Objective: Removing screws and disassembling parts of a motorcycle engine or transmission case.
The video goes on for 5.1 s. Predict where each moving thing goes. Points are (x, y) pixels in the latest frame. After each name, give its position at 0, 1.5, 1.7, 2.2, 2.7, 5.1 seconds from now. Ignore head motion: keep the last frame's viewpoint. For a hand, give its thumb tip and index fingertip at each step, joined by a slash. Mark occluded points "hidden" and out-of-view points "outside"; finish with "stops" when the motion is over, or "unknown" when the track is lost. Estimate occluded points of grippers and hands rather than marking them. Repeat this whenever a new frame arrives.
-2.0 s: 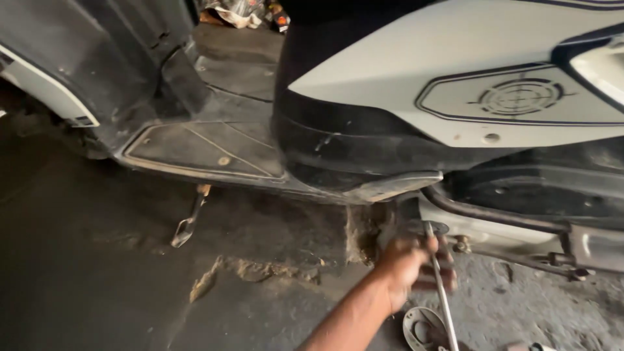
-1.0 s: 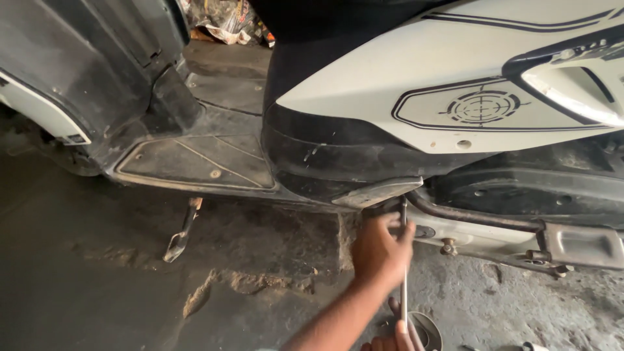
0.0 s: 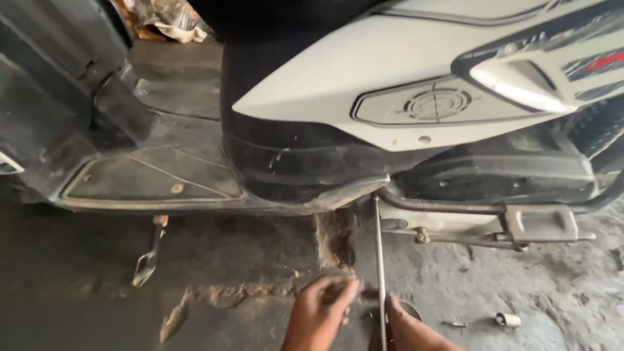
T-handle socket wrench: (381, 278) (392, 285) (389, 284) (391, 287) (386, 278) (393, 304)
left hand: (357, 286)/(356, 286) (398, 254)/(400, 258) (392, 255)/(395, 255) (394, 245)/(394, 258) (390, 253)/(388, 254) (366, 242)/(372, 242)
right hand: (387, 309)/(375, 312) (392, 312)/(397, 305) (396, 304)/(397, 300) (392, 314)/(394, 304) (390, 307)/(394, 295) unknown

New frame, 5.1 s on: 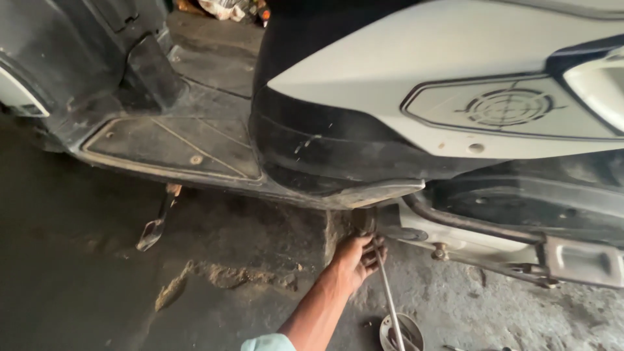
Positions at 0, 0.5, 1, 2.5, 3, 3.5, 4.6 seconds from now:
T-handle socket wrench: (389, 300) (391, 304) (398, 314) hidden (369, 300) (359, 297) (363, 301)
left hand: (370, 235)/(376, 237) (380, 238)/(384, 235) (381, 231)/(388, 231) (359, 227)/(357, 226) (359, 228)/(356, 228) (354, 225)/(353, 222) (353, 223)/(354, 231)

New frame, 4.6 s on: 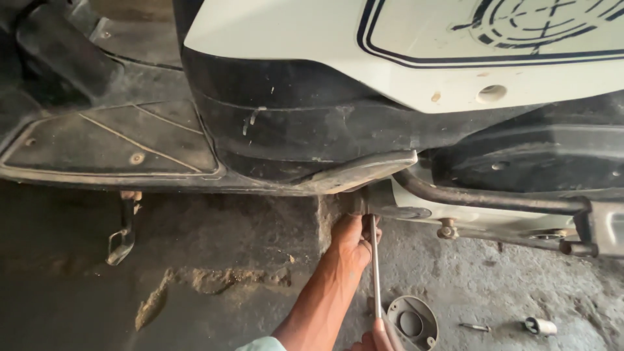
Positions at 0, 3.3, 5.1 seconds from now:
T-handle socket wrench: (376, 281) (397, 284) (383, 269)
left hand: (359, 198)/(361, 206) (379, 206)/(377, 202) (401, 341)/(397, 349)
right hand: (374, 319)/(372, 338) (402, 330)/(394, 311) unknown

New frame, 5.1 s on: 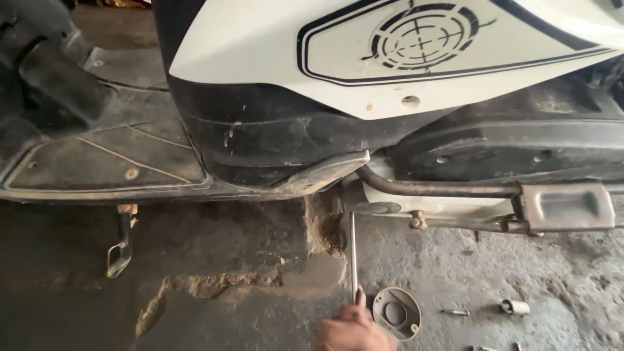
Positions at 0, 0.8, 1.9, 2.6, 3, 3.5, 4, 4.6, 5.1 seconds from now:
T-handle socket wrench: (354, 276) (364, 281) (367, 277) (364, 276) (363, 272) (359, 267) (355, 275) (349, 274) (382, 313)
left hand: (376, 345)/outside (371, 265)/(367, 269) (370, 248)/(371, 250) (367, 253)/(364, 252) (365, 245)/(359, 235) (362, 238)/(361, 231) (353, 219)/(357, 220) (348, 198)/(357, 198) (346, 197)/(353, 197)

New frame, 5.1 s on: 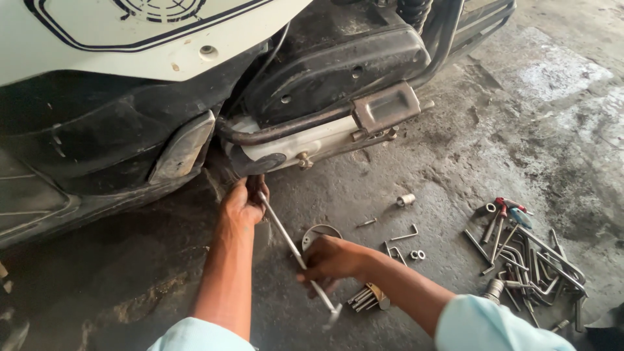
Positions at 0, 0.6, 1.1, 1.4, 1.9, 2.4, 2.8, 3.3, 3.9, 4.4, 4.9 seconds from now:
T-handle socket wrench: (295, 253) (351, 271) (338, 282) (333, 277) (330, 276) (336, 276) (336, 268) (353, 225) (343, 221) (336, 220) (325, 221)
left hand: (249, 173)/(256, 171) (243, 175)/(246, 174) (239, 173)/(240, 176) (243, 174)/(244, 174) (243, 176)/(245, 175) (258, 188)/(263, 189) (303, 235)/(294, 242) (322, 174)/(325, 177) (289, 169)/(291, 166) (294, 171)/(294, 167) (290, 164)/(295, 163)
right hand: (302, 274)/(305, 278) (344, 286)/(347, 291) (333, 302)/(338, 306) (329, 304)/(339, 310) (326, 304)/(336, 312) (329, 303)/(338, 309) (332, 292)/(339, 294) (405, 236)/(354, 240) (361, 242)/(351, 238) (347, 231)/(338, 227) (340, 237)/(333, 234)

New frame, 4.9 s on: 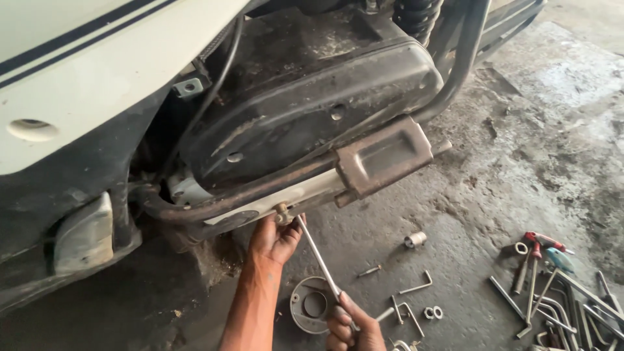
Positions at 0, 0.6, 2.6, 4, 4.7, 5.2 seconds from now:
T-handle socket wrench: (326, 273) (321, 274) (317, 261) (358, 275) (356, 281) (354, 274)
left hand: (278, 202)/(284, 199) (279, 206)/(287, 205) (401, 322)/(383, 323) (344, 252)/(344, 247) (342, 249)/(336, 244) (338, 242)/(325, 236)
right hand: (346, 297)/(337, 291) (338, 304)/(327, 295) outside/(341, 339) (365, 299)/(357, 300) (365, 287)/(360, 289) (358, 282)/(352, 285)

